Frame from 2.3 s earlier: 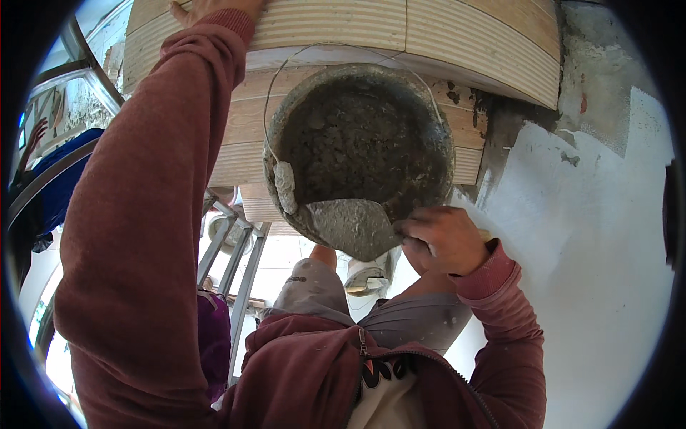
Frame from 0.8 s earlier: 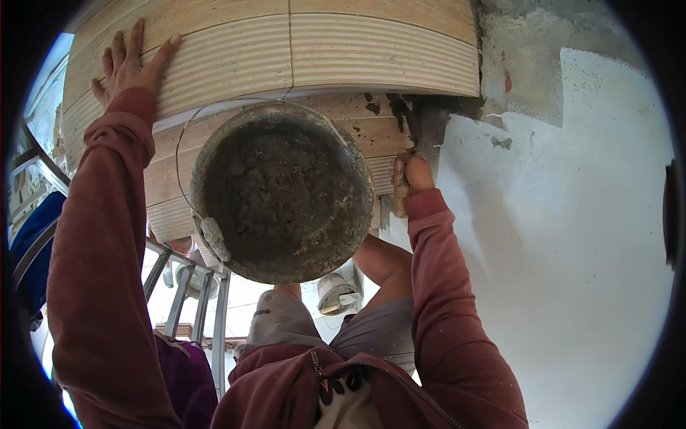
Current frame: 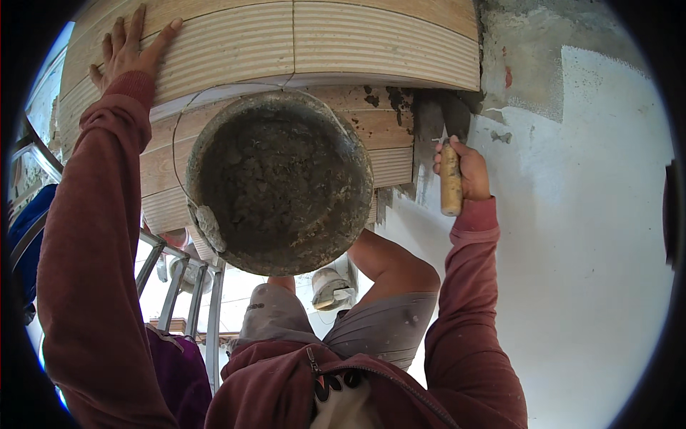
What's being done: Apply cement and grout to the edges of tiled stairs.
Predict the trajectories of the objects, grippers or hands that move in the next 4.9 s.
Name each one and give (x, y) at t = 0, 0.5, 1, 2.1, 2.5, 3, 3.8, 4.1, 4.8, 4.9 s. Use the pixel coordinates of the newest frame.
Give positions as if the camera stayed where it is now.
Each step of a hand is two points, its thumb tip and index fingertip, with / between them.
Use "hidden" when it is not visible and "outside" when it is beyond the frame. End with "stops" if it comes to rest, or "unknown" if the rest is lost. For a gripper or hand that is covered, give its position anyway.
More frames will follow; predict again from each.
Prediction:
wooden-handled trowel: (450, 137) (433, 167) (472, 180) (452, 158) (447, 157) (438, 153) (419, 144) (418, 143) (425, 142) (410, 137)
right hand: (453, 137)/(445, 145) (424, 172)/(419, 176) (458, 188)/(454, 186) (446, 167)/(442, 169) (438, 161)/(432, 166) (428, 155)/(423, 162) (409, 146)/(404, 152) (401, 148)/(399, 150) (409, 150)/(409, 152) (401, 145)/(398, 147)

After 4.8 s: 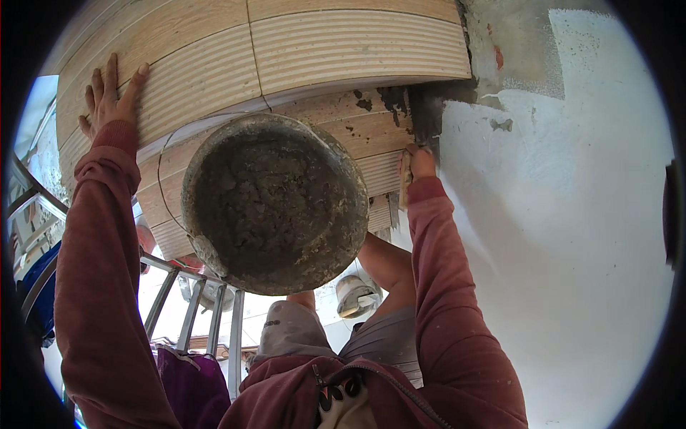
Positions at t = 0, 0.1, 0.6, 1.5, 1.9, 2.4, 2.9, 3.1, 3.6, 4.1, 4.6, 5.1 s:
wooden-handled trowel: (418, 139) (403, 137) (429, 141) (450, 178) (403, 152) (404, 141) (407, 156) (413, 165) (378, 183) (363, 112) (420, 167) (354, 233)
right hand: (403, 150)/(404, 152) (395, 146)/(393, 149) (420, 144)/(415, 154) (434, 181)/(429, 191) (392, 155)/(392, 163) (383, 150)/(386, 150) (396, 160)/(397, 166) (394, 165)/(393, 173) (374, 189)/(363, 196) (341, 124)/(344, 121) (426, 184)/(413, 197) (352, 306)/(362, 287)

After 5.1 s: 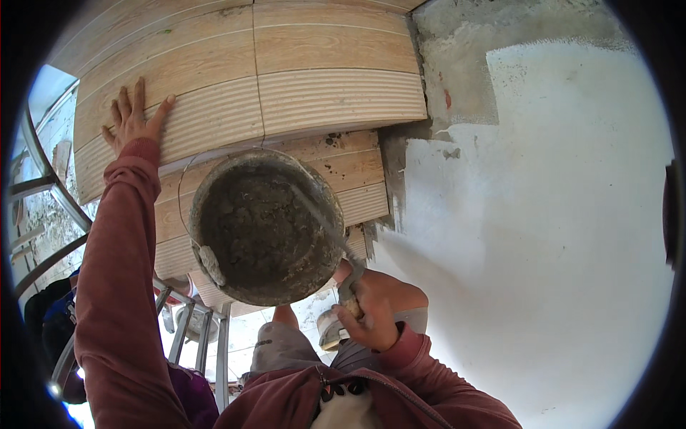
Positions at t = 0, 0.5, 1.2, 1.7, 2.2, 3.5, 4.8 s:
bucket of cement: (267, 227) (267, 227) (267, 227) (267, 227) (267, 227) (267, 227) (283, 238)
wooden-handled trowel: (341, 247) (383, 224) (401, 64) (378, 72) (418, 58) (427, 123) (412, 340)
right hand: (340, 309)/(348, 292) (368, 270)/(371, 260) (384, 84)/(390, 85) (373, 88)/(383, 89) (397, 65)/(396, 72) (397, 142)/(404, 143) (411, 373)/(415, 366)

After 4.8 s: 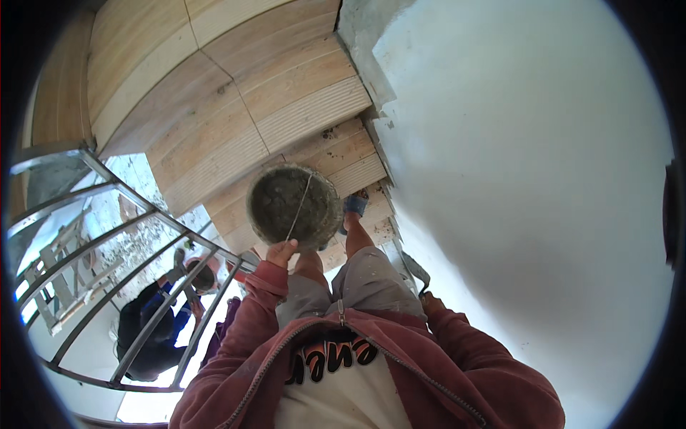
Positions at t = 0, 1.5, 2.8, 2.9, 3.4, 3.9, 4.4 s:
bucket of cement: (295, 208) (229, 109) stops
wooden-handled trowel: (418, 275) hidden (332, 117) (301, 100) (267, 131) (249, 143) (254, 118)
left hand: (296, 240)/(294, 254) (190, 150)/(164, 143) unknown
right hand: (419, 303)/(425, 299) (405, 262)/(411, 255) (345, 160)/(352, 148) (312, 134)/(322, 123) (289, 128)/(292, 118) (247, 156)/(254, 155) (281, 126)/(277, 108)

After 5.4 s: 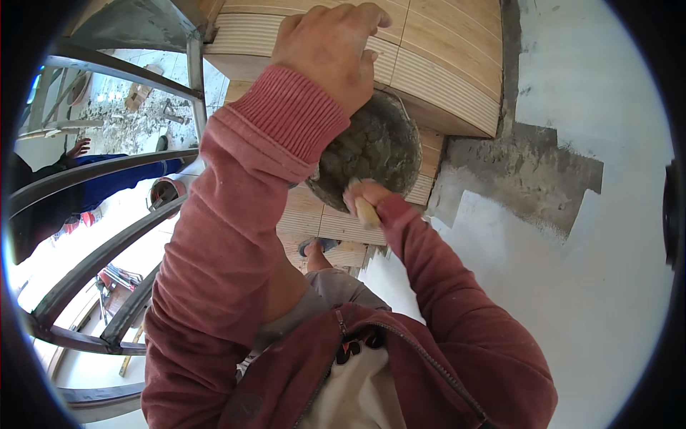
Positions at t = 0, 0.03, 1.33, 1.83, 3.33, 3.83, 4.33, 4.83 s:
wooden-handled trowel: (357, 187) (355, 182) (369, 191) (366, 181) (400, 232) (420, 218) (416, 213) (419, 224)
left hand: (371, 50)/(391, 24) (372, 51)/(393, 25) (358, 57)/(370, 39) (376, 56)/(385, 40) (426, 102)/(437, 88) (413, 295)/(418, 284) (423, 309)/(419, 297) (418, 311)/(413, 299)
right hand: (346, 198)/(353, 199) (342, 191)/(349, 192) (389, 213)/(389, 202) (387, 210)/(386, 199) (384, 249)/(395, 236) (395, 227)/(398, 227) (394, 222)/(400, 225) (404, 236)/(407, 240)

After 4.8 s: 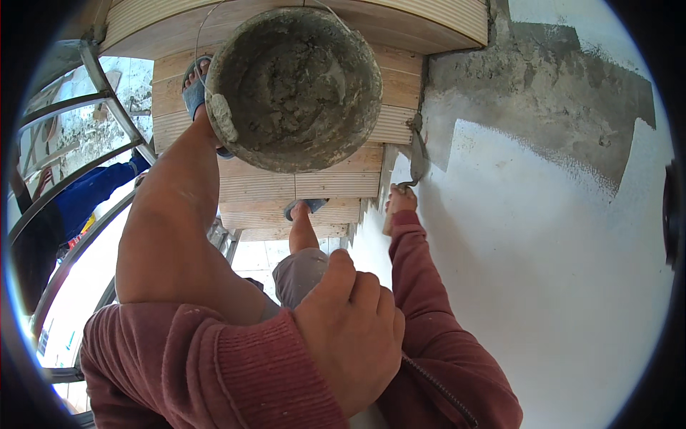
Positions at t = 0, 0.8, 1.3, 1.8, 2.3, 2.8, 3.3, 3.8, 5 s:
wooden-handled trowel: (417, 172) (415, 167) (410, 173) (414, 170) (409, 159) (416, 154) (425, 166) (433, 180) (339, 166)
left hand: (378, 330)/(372, 310) (357, 329)/(360, 304) (377, 332)/(372, 314) (388, 339)/(374, 325) (388, 336)/(375, 324) (372, 320)/(373, 300) (367, 321)/(366, 304) (371, 321)/(368, 299) (351, 325)/(340, 308)
right hand: (401, 187)/(404, 191) (388, 178)/(395, 180) (385, 186)/(395, 189) (390, 181)/(397, 186) (379, 172)/(388, 174) (393, 160)/(398, 166) (391, 178)/(397, 181) (405, 190)/(408, 195) (369, 192)/(374, 173)

